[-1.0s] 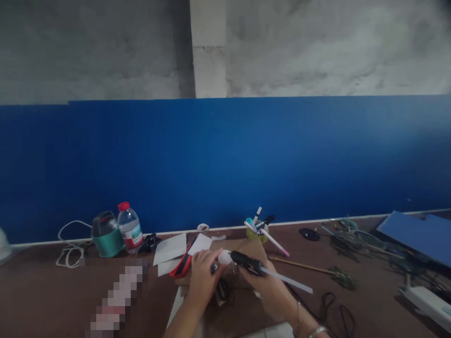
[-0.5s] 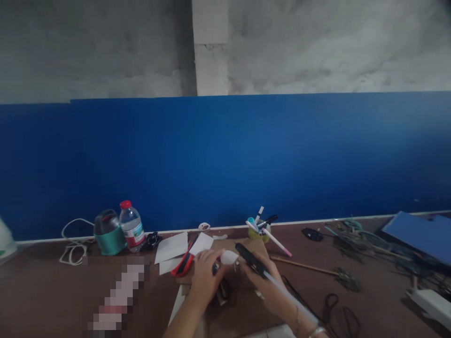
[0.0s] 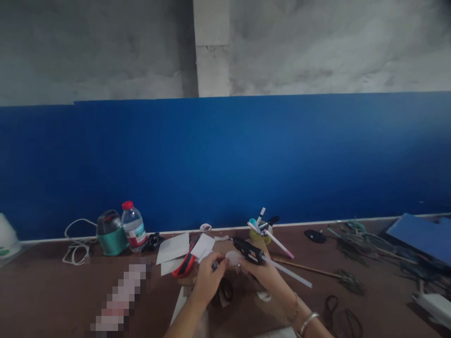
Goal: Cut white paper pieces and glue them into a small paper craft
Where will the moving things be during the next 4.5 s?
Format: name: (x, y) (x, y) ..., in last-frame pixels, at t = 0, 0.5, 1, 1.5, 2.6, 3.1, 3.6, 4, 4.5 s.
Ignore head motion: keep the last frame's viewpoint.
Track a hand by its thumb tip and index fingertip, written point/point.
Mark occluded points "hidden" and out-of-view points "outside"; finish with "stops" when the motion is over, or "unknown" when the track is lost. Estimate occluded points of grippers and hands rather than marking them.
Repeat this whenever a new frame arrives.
black hot glue gun: (248, 264) (242, 265) (243, 266) (242, 266) (242, 267) (258, 263) (288, 270) (293, 272) (293, 272)
small white petal-shaped paper piece: (233, 257) (223, 250) (225, 252) (225, 252) (226, 252) (223, 252) (226, 253) stops
left hand: (227, 258)/(228, 263) (216, 253)/(216, 257) (219, 254)/(219, 261) (219, 253)/(220, 262) (219, 254)/(219, 261) (217, 255)/(217, 260) (218, 255)/(218, 262) stops

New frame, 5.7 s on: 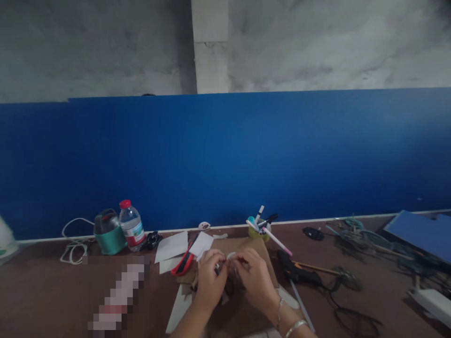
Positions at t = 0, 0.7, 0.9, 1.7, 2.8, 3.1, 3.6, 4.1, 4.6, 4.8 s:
right hand: (238, 259)/(233, 264) (238, 259)/(237, 264) (238, 258)/(237, 262) (238, 258)/(236, 263) (239, 259)/(237, 266) (237, 260)/(234, 266) (237, 259)/(241, 252) stops

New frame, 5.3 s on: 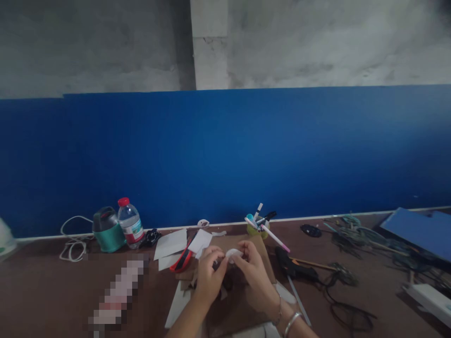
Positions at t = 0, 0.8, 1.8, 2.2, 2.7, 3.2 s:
left hand: (226, 256)/(227, 261) (220, 252)/(221, 257) (223, 255)/(224, 262) (223, 254)/(223, 262) (219, 252)/(219, 257) (219, 252)/(220, 254)
right hand: (235, 255)/(238, 247) (231, 255)/(232, 250) (242, 243)/(241, 249) (257, 232)/(259, 247) (267, 226)/(272, 244) (240, 257)/(235, 245)

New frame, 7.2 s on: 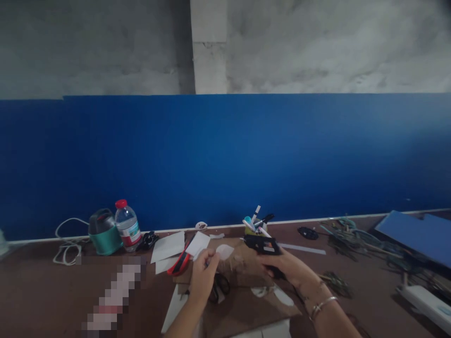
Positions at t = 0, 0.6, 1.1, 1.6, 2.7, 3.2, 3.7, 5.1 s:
black hot glue gun: (264, 246) (244, 257) (244, 257) (245, 256) (246, 256) (264, 259) (289, 265) (291, 268)
right hand: (257, 258)/(257, 259) (241, 262)/(241, 265) (242, 263)/(240, 266) (245, 262)/(245, 269) (249, 261)/(247, 268) (275, 265)/(261, 253) (299, 269)/(291, 262) (234, 252)/(233, 258)

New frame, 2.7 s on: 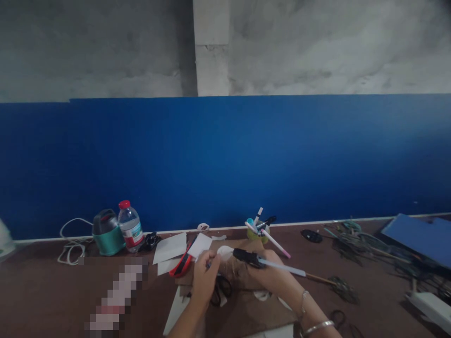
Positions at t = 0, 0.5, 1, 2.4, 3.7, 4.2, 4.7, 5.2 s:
black hot glue gun: (249, 258) (267, 262) (292, 268) (296, 272) stops
right hand: (252, 264)/(249, 270) (278, 268)/(263, 256) (303, 273)/(295, 265) (236, 255)/(235, 260) (240, 256)/(238, 262) (245, 246)/(242, 249) (250, 250)/(251, 253) (230, 255)/(234, 268)

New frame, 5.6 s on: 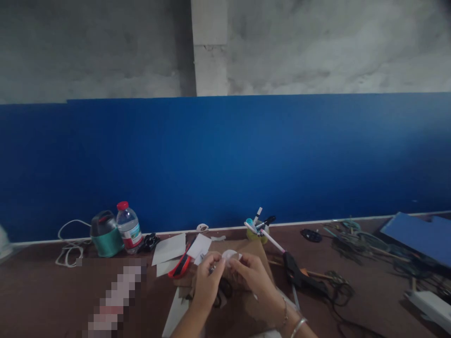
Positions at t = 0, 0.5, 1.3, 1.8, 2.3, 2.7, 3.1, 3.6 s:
black hot glue gun: (294, 270) (294, 270) (294, 270) (294, 270) (294, 270) (294, 270) (292, 267) (293, 244)
left hand: (224, 258)/(225, 264) (224, 259)/(225, 264) (224, 259)/(224, 265) (224, 257)/(225, 262) (232, 264)/(233, 261) (222, 256)/(224, 257) stops
right hand: (228, 258)/(234, 270) (231, 254)/(236, 267) (228, 257)/(233, 268) (229, 257)/(235, 263) (240, 264)/(235, 263) (263, 255)/(257, 255) (302, 278)/(295, 262) (301, 259)/(293, 248)

